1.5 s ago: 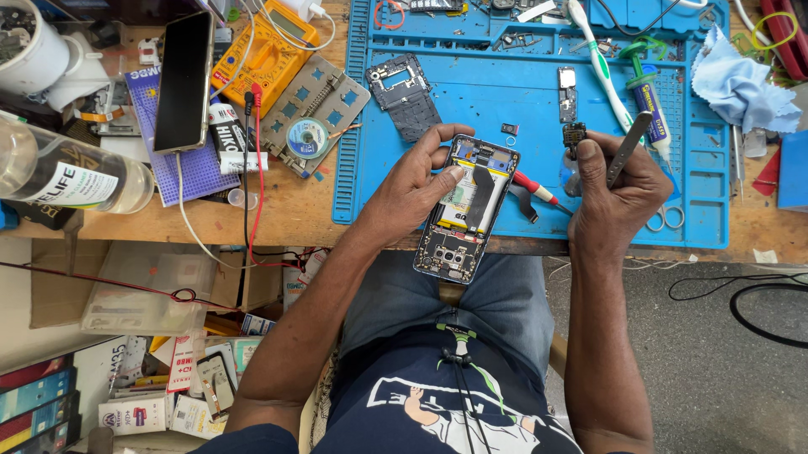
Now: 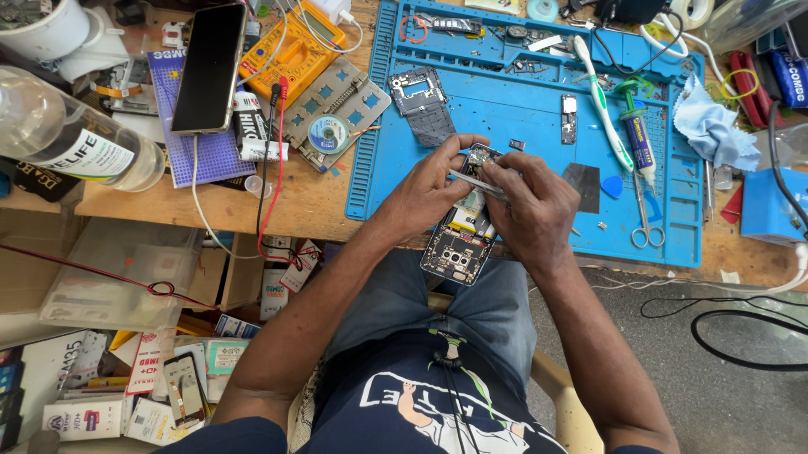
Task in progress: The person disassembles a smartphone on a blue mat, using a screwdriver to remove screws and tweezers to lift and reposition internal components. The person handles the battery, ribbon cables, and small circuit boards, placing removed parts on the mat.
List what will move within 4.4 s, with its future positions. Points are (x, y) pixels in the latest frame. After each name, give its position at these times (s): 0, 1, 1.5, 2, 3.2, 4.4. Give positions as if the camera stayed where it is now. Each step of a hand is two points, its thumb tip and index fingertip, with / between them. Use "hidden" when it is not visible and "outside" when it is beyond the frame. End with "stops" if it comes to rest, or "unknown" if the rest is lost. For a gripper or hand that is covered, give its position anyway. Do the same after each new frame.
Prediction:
metal tweezers: (480, 184) (506, 163) (497, 171) (506, 158) (501, 171) (559, 144)
left hand: (470, 187)/(487, 144) (466, 158)/(485, 143) (467, 158)/(486, 142) (462, 156)/(485, 139) (470, 159)/(488, 148) (468, 159)/(489, 155)
right hand: (483, 183)/(487, 166) (496, 161)/(504, 153) (493, 172)/(496, 156) (495, 162)/(502, 152) (504, 176)/(507, 168) (529, 154)/(525, 150)

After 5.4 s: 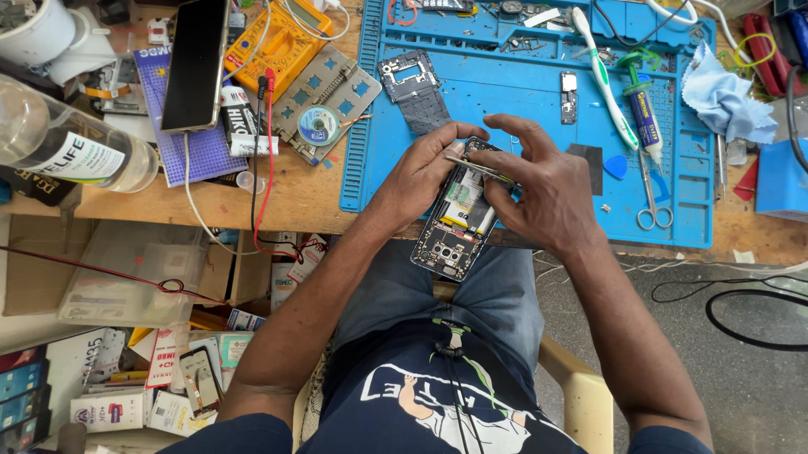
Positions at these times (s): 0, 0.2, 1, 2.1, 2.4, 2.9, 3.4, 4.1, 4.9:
metal tweezers: (482, 169) (485, 165) (492, 142) (554, 203) (560, 207) (557, 209) (546, 223) (537, 231) (545, 192)
right hand: (494, 179)/(476, 155) (491, 174)/(480, 151) (485, 156)/(491, 142) (516, 187)/(522, 171) (517, 186)/(521, 174) (515, 187)/(520, 178) (502, 194)/(501, 186) (494, 199)/(493, 192) (498, 173)/(501, 159)

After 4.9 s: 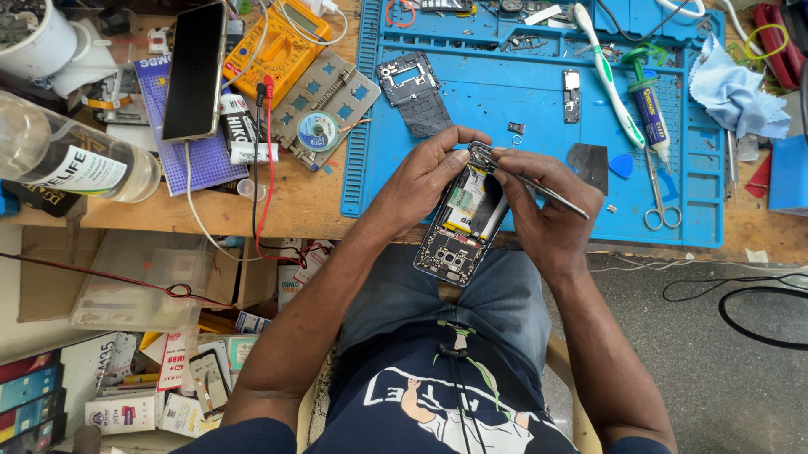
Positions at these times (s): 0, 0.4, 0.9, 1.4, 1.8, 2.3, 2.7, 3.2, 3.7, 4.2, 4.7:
metal tweezers: (548, 193) (565, 188) (521, 170) (520, 165) (517, 170) (527, 167) (528, 160) (550, 145) (536, 174) (533, 170) (536, 154)
small circuit board: (482, 156) (484, 157) (486, 157) (486, 156) (485, 157) (487, 156) (489, 155) (496, 162) (504, 169) (486, 153) (528, 152)
left hand: (466, 152)/(487, 144) (467, 154)/(488, 144) (464, 153)/(489, 143) (469, 152)/(491, 143) (468, 152)/(489, 143) (467, 148)/(490, 144) (474, 162)/(490, 142) stops
right hand: (500, 174)/(503, 161) (514, 168)/(518, 153) (513, 173)/(514, 155) (513, 168)/(519, 154) (511, 170)/(515, 159) (514, 165)/(520, 155) (514, 162)/(519, 153) (520, 150)/(526, 148) (516, 171)/(523, 162) (510, 165)/(517, 159) (513, 159)/(518, 157)

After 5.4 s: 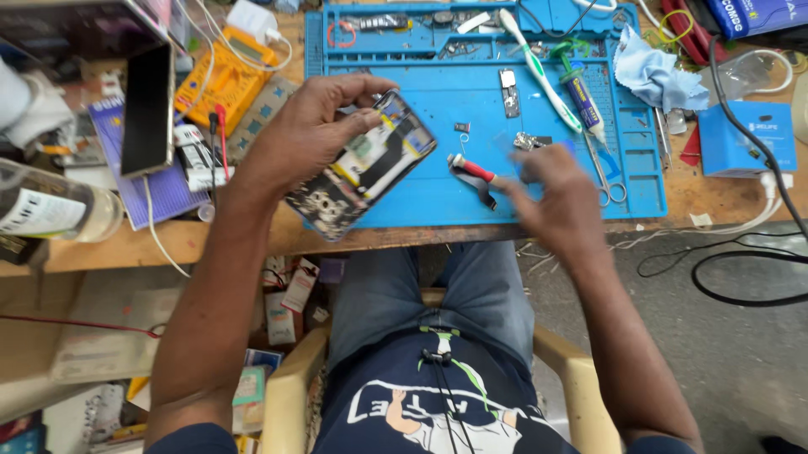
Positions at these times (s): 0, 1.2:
opened smartphone with exposed battery: (361, 164) (430, 177)
left hand: (377, 123)/(392, 97) (441, 210)/(448, 140)
right hand: (504, 180)/(522, 158) (711, 115)/(733, 97)

